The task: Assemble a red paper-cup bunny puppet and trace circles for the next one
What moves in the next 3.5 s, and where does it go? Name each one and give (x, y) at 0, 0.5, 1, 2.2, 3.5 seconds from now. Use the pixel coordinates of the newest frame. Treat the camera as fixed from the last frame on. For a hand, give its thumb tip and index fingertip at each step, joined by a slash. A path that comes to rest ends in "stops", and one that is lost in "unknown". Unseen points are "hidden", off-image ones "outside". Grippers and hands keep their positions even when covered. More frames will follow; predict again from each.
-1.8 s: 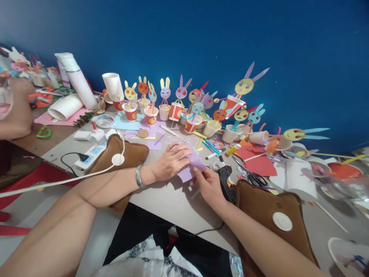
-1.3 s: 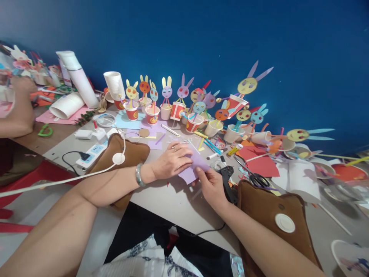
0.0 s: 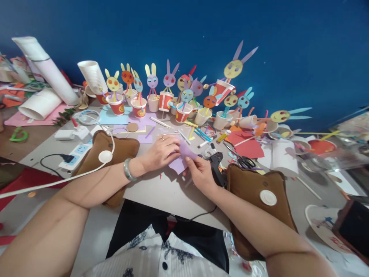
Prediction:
purple paper sheet: (182, 157) (183, 157) (182, 157) (181, 157) (181, 149)
left hand: (181, 154)/(177, 154) (180, 152)/(178, 151) (179, 151)/(178, 152) (177, 153)/(178, 150) (162, 127)/(162, 136)

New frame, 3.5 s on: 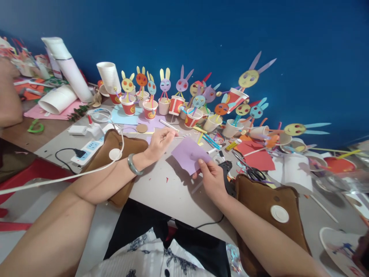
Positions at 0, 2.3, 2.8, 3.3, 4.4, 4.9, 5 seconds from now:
purple paper sheet: (190, 155) (164, 135) (168, 137) (163, 138) stops
red paper sheet: (257, 155) hidden (261, 154) hidden (169, 178) (168, 175) (171, 173)
left hand: (174, 131)/(172, 140) (162, 134)/(165, 116) (166, 134)/(170, 123) (173, 137)/(176, 137) (164, 161)/(171, 156) (167, 161)/(173, 156) (167, 159)/(173, 153)

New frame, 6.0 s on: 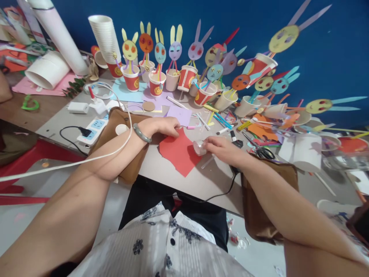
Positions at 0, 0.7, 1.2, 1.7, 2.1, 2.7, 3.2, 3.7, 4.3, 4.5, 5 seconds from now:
red paper sheet: (180, 152) (187, 144) (190, 132) (189, 138) (192, 131) (188, 141) (188, 142) (188, 142) (189, 143) (191, 147) (191, 147)
clear tape roll: (199, 147) (201, 135) (176, 175) (189, 143) (214, 122) (184, 143) (180, 146) stops
left hand: (172, 139)/(172, 131) (176, 137)/(174, 137) (180, 130)/(181, 127) (180, 144)/(182, 137) (178, 131)/(182, 126) (178, 141)/(176, 139) unknown
right hand: (200, 146)/(202, 151) (201, 140)/(203, 137) (180, 178)/(181, 181) (190, 151)/(192, 150) (219, 127)/(216, 125) (185, 150)/(188, 148) (179, 155)/(178, 143) (180, 156)/(178, 142) (179, 156)/(178, 141) (178, 157)/(178, 140) (177, 157)/(179, 135)

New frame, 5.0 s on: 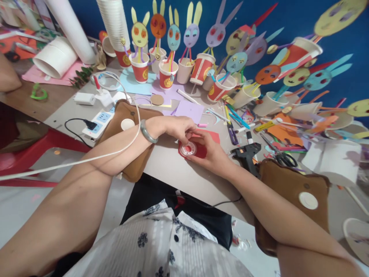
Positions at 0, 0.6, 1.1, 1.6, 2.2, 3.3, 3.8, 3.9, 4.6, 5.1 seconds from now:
white marker pen: hidden hidden hidden hidden (295, 150) (253, 121) (248, 116) (253, 118) (262, 119) (305, 107)
brown marker cap: hidden hidden hidden hidden hidden (220, 134) (216, 130) (220, 127) (223, 129) (214, 107)
left hand: (183, 144)/(185, 140) (185, 145)/(188, 139) (208, 145)/(205, 140) (216, 143)/(214, 145) (190, 194)/(189, 201) (225, 148)/(227, 128) (226, 138)/(215, 137) (232, 136)/(212, 139) (252, 126)/(213, 137) (215, 114)/(199, 116)
right hand: (185, 157)/(189, 133) (208, 146)/(208, 138) (212, 138)/(221, 132) (259, 142)/(265, 136) (304, 154)/(305, 156) (263, 115)/(263, 117) (240, 116)/(236, 122) (250, 114)/(243, 122) (263, 113)/(254, 128) (323, 95)/(308, 110)

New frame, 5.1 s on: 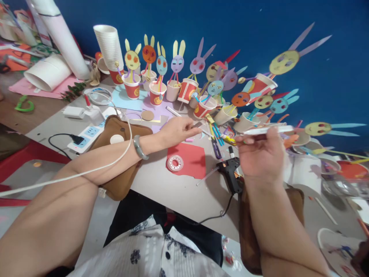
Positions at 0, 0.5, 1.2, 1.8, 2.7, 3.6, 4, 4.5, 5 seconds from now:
white marker pen: (265, 131) (233, 140) (244, 150) (255, 161) (208, 210) (211, 162) (197, 156) stops
brown marker cap: (196, 125) (195, 143) (194, 146) (199, 161) stops
left hand: (197, 132)/(183, 134) (201, 149)/(198, 149) (200, 150)/(195, 149) (183, 162)/(186, 155) (177, 162)/(177, 158) (177, 161)/(175, 158) stops
right hand: (275, 122)/(268, 133) (238, 133)/(229, 142) unknown

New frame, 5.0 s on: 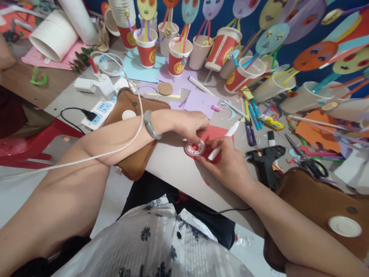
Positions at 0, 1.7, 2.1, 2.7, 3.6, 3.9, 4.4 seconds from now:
white marker pen: (224, 141) (252, 144) (243, 201) (193, 174) (196, 176) (199, 177) (203, 177)
left hand: (197, 145)/(193, 141) (191, 151)/(203, 144) stops
right hand: (197, 153)/(211, 148) (218, 153)/(234, 147) (222, 198)/(213, 193) (196, 179)/(185, 171) (198, 179)/(191, 178) (203, 178)/(196, 182) (208, 174)/(202, 184)

